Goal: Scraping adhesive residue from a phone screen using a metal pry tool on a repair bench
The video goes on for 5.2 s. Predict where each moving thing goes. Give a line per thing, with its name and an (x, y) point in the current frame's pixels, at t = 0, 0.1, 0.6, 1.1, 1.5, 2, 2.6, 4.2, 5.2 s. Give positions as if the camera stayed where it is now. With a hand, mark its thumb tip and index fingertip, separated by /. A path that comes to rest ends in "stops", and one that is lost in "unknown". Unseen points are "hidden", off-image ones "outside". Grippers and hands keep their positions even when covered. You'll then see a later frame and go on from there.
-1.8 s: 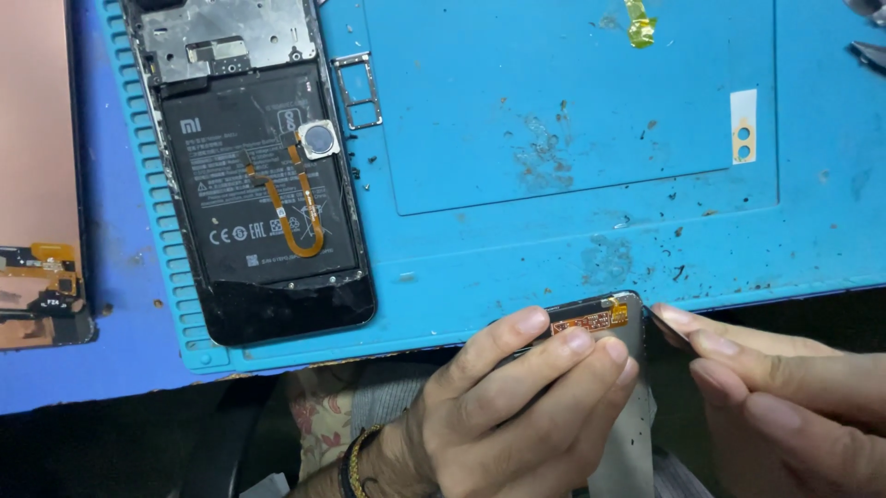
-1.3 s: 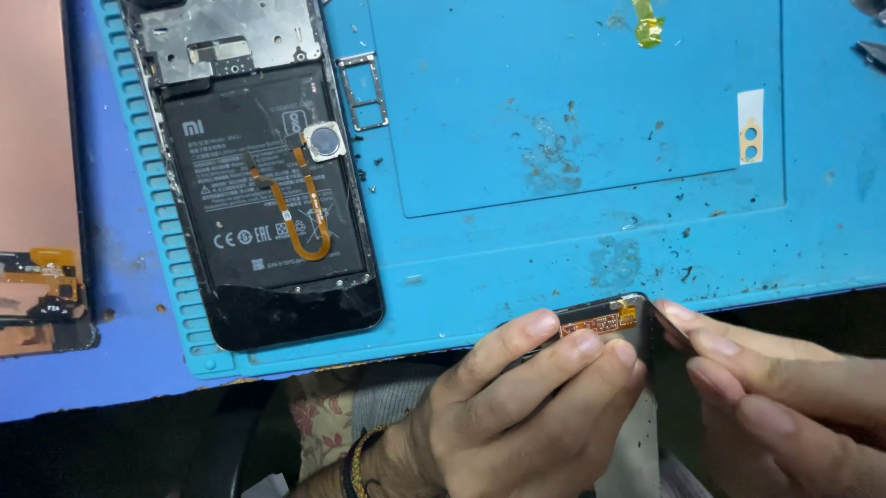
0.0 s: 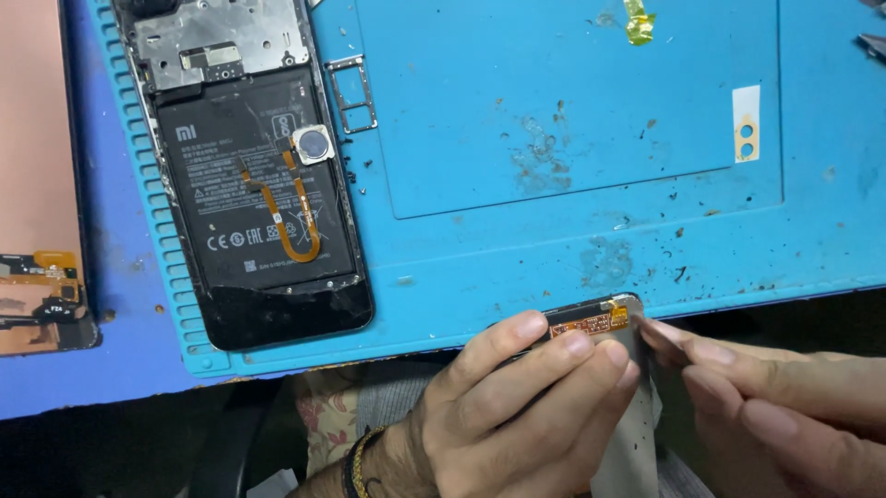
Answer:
phone screen with orange flex cable: (590, 422) (590, 421) (590, 422) (590, 423) (584, 424) (580, 427) (525, 435) (628, 422) (630, 422)
metal pry tool: (720, 373) (744, 384) (726, 381) (733, 369) (716, 356) (718, 357) (735, 348) hidden (806, 229)
left hand: (621, 386)/(636, 384) (627, 381)/(637, 385) (631, 376)/(634, 384) (629, 374)/(631, 382) (624, 376)/(620, 383) (624, 378)/(619, 388) (549, 428)/(573, 420) (630, 393)/(672, 400) (642, 394)/(678, 398)
right hand: (774, 425)/(695, 338) (779, 419)/(704, 339) (765, 425)/(694, 351) (759, 394)/(687, 329) (738, 404)/(667, 328) (746, 388)/(677, 324) (738, 370)/(694, 326) unknown

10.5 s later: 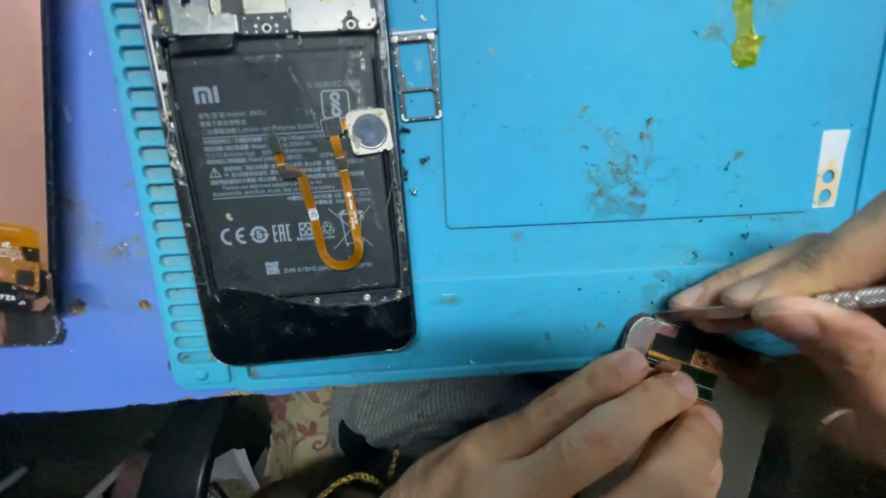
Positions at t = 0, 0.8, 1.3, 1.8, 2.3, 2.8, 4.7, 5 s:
phone screen with orange flex cable: (656, 457) (659, 463) (678, 475) (491, 392) (549, 387) (714, 379) (693, 388) (692, 398)
metal pry tool: (817, 303) (802, 299) (813, 288) (885, 258) (883, 241) outside outside (878, 375)
left hand: (682, 469)/(710, 447) (673, 494)/(727, 460) outside/(734, 492) outside (521, 469)/(569, 463) (637, 447)/(721, 452) (675, 445)/(730, 409) (668, 464)/(738, 428)
right hand: (811, 308)/(747, 304) (777, 293)/(749, 294) (806, 279)/(767, 269) (876, 233)/(832, 237) (845, 233)/(767, 243) outside/(884, 277) (878, 424)/outside (863, 411)/(820, 344)

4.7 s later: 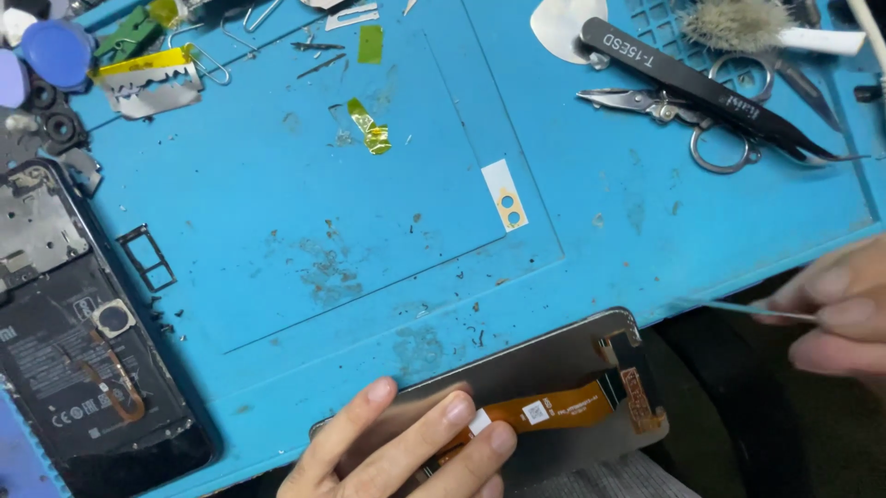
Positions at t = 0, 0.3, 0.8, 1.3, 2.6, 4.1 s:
phone screen with orange flex cable: (491, 412) (502, 420) (483, 432) (474, 421) stops
metal pry tool: (803, 317) (797, 310) (767, 363) (735, 382) (719, 347) (731, 371)
left hand: (489, 470)/(513, 427) (497, 488)/(523, 444) (480, 497)/(501, 442) (486, 460)/(500, 432) (485, 477)/(499, 429) (490, 461)/(498, 426)
right hand: (802, 365)/(842, 316) (794, 352)/(734, 292) (738, 361)/(765, 349) (725, 435)/(744, 373) (677, 320)/(684, 340) (709, 346)/(680, 365)

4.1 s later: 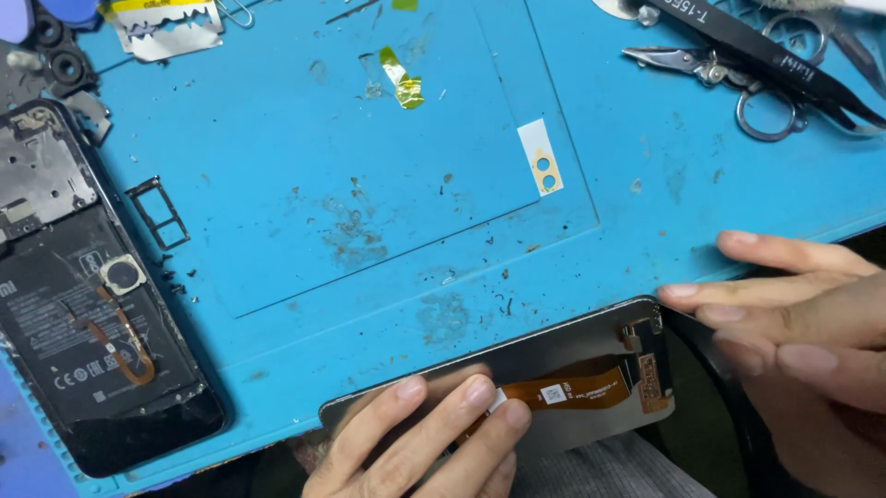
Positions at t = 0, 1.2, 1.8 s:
metal pry tool: (761, 346) (762, 275) (766, 272)
right hand: (739, 321)/(706, 340) (798, 284)/(733, 264) (697, 289)/(709, 271)

